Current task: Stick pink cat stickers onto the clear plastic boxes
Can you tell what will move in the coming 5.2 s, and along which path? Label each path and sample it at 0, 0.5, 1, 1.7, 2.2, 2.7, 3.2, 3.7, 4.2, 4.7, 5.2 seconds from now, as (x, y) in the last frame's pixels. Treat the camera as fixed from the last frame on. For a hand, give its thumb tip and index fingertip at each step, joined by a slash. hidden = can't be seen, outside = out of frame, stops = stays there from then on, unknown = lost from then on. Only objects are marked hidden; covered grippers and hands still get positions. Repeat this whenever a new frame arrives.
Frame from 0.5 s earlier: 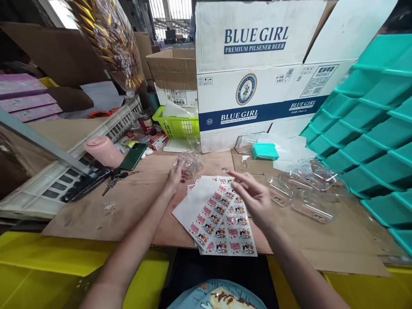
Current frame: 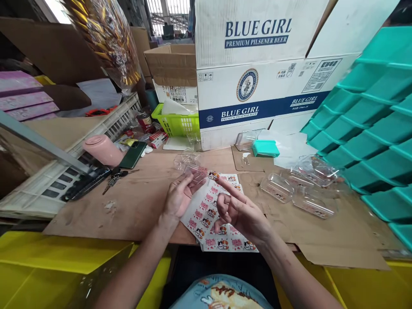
clear plastic box: (196, 178) (208, 183) (207, 182) (206, 183) (207, 181) (209, 181) (210, 181) (217, 184) (319, 161) (320, 157) (320, 157)
partly used cat sticker sheet: (203, 210) (203, 210) (203, 210) (203, 210) (203, 210) (203, 210) (203, 210) (203, 210) (199, 203) (191, 197) (227, 209)
pink cat sticker: (208, 175) (212, 183) (211, 184) (210, 184) (210, 183) (212, 184) (212, 184) (215, 185) hidden hidden hidden
left hand: (193, 176)/(196, 171) (210, 190)/(210, 182) (211, 190)/(209, 184) (211, 190)/(211, 183) (210, 190)/(209, 183) (206, 182)/(209, 182) (207, 184)/(209, 183) (210, 185)/(210, 184) (200, 194)/(191, 180) (189, 187)/(184, 187) (213, 190)/(210, 181)
right hand: (231, 199)/(218, 179) (238, 207)/(221, 189) (237, 208)/(221, 190) (235, 205)/(220, 190) (233, 203)/(219, 189) (232, 204)/(219, 188) (226, 208)/(219, 187) (214, 212)/(222, 184) (305, 169)/(330, 149) (273, 172)/(278, 155) (229, 189)/(226, 165)

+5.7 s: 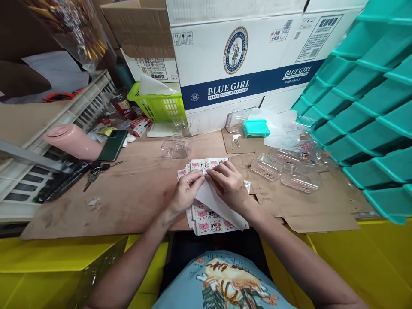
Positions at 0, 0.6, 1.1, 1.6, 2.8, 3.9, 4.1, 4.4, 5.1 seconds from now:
clear plastic box: (175, 149) (175, 149) (174, 149) (175, 153) (167, 173) (206, 179) stops
clear plastic box: hidden hidden hidden (189, 149) hidden (206, 153) stops
partly used cat sticker sheet: (218, 194) (213, 202) (201, 200) stops
pink cat sticker: (207, 172) (216, 156) (243, 147) (187, 134) hidden (208, 181) stops
left hand: (207, 178)/(210, 181) (214, 178)/(219, 161) (187, 161)/(185, 155) (171, 147)/(173, 147) (166, 172)/(168, 170) (209, 187)/(208, 180) (209, 187)/(207, 180) (208, 187)/(207, 182) (202, 183)/(203, 180)
right hand: (208, 177)/(203, 176) (215, 169)/(214, 166) (247, 146)/(245, 144) (181, 153)/(189, 128) unknown

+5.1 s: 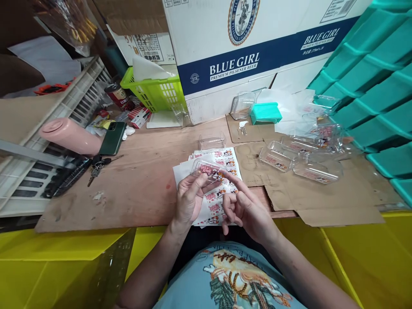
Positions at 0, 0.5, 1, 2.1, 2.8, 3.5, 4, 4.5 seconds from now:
clear plastic box: (207, 172) (208, 173) (209, 170) (320, 115) stops
clear plastic box: hidden hidden hidden hidden (178, 154) (138, 172) (150, 187) (146, 201)
clear plastic box: hidden hidden hidden (187, 115) (185, 146) (156, 154) stops
partly used cat sticker sheet: (203, 193) (203, 193) (203, 193) (203, 193) (203, 193) (194, 202) (206, 192) (215, 199)
pink cat sticker: (211, 173) (211, 172) (212, 171) (328, 117) stops
left hand: (206, 177)/(207, 174) (205, 173)/(207, 173) (207, 173)/(209, 172) (180, 99)/(179, 102) (171, 159)/(167, 161) (151, 173)/(157, 169) (149, 181)/(150, 181) (153, 201)/(143, 190)
right hand: (237, 192)/(222, 172) (221, 200)/(225, 170) (218, 196)/(234, 165) (318, 121)/(345, 97) (184, 146)/(192, 130) (191, 175)/(194, 158) (223, 200)/(232, 176) (242, 192)/(240, 189)

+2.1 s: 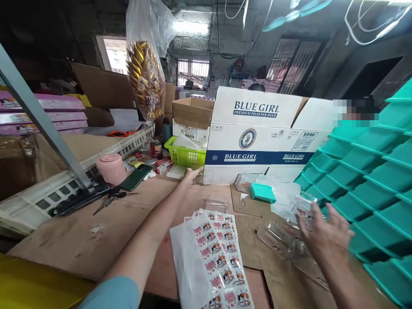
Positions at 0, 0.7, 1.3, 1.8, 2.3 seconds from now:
clear plastic box: hidden (190, 208) (155, 213) (156, 233) (150, 246)
clear plastic box: (198, 174) (192, 201) (164, 200) stops
partly used cat sticker sheet: (203, 262) (203, 262) (196, 261) (203, 252) (212, 258)
left hand: (199, 164)/(198, 165) (186, 210)/(180, 211) (168, 218)/(170, 216) (161, 226)/(158, 226) (161, 247)/(152, 233)
right hand: (298, 212)/(312, 200) (199, 203)/(205, 191) (199, 230)/(201, 214) (218, 272)/(230, 245) (239, 266)/(238, 262)

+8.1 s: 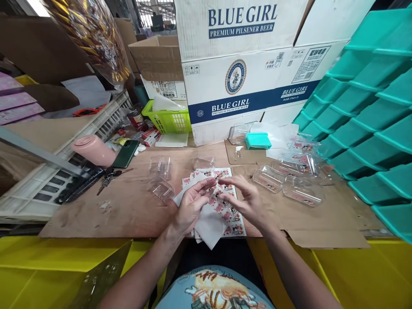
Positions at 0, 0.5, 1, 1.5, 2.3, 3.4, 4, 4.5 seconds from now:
clear plastic box: (203, 163) (205, 160) (226, 193) (216, 190) (217, 190) (212, 189) (294, 153) (277, 147)
pink cat sticker: (216, 182) (238, 153) (237, 149) (225, 192) (219, 193) (214, 191) (295, 157) hidden
left hand: (213, 198)/(216, 179) (205, 171)/(206, 152) (224, 182)/(226, 187) (222, 197)/(218, 190) (223, 199)/(223, 191) (211, 189)/(216, 189) (210, 198)/(207, 180) (211, 212)/(207, 192)
right hand: (219, 192)/(218, 179) (244, 173)/(243, 158) (233, 184)/(234, 150) (258, 235)/(235, 197) (245, 222)/(230, 199) (229, 215)/(238, 187) (290, 163)/(304, 145) (212, 195)/(218, 193)

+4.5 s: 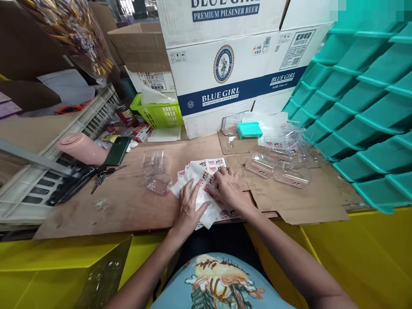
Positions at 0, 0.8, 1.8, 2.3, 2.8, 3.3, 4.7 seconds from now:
clear plastic box: (157, 183) (157, 183) (157, 183) (157, 183) (154, 182) (171, 182) (199, 185)
partly used cat sticker sheet: (203, 196) (211, 186) (214, 186) (201, 180) (183, 158) (147, 152) (147, 152)
pink cat sticker: hidden (212, 173) (224, 169) (219, 168) (238, 154) (204, 176) (200, 186)
left hand: (208, 201)/(203, 182) (206, 184)/(205, 177) (208, 183)/(205, 177) (219, 181)/(220, 164) (171, 189)/(169, 182) (168, 181)/(173, 175) (201, 191)/(201, 183)
right hand: (207, 185)/(213, 183) (226, 173)/(229, 174) (229, 168)/(228, 173) (226, 170)/(219, 173) (245, 160)/(244, 156) (221, 196)/(210, 177) (219, 203)/(210, 190)

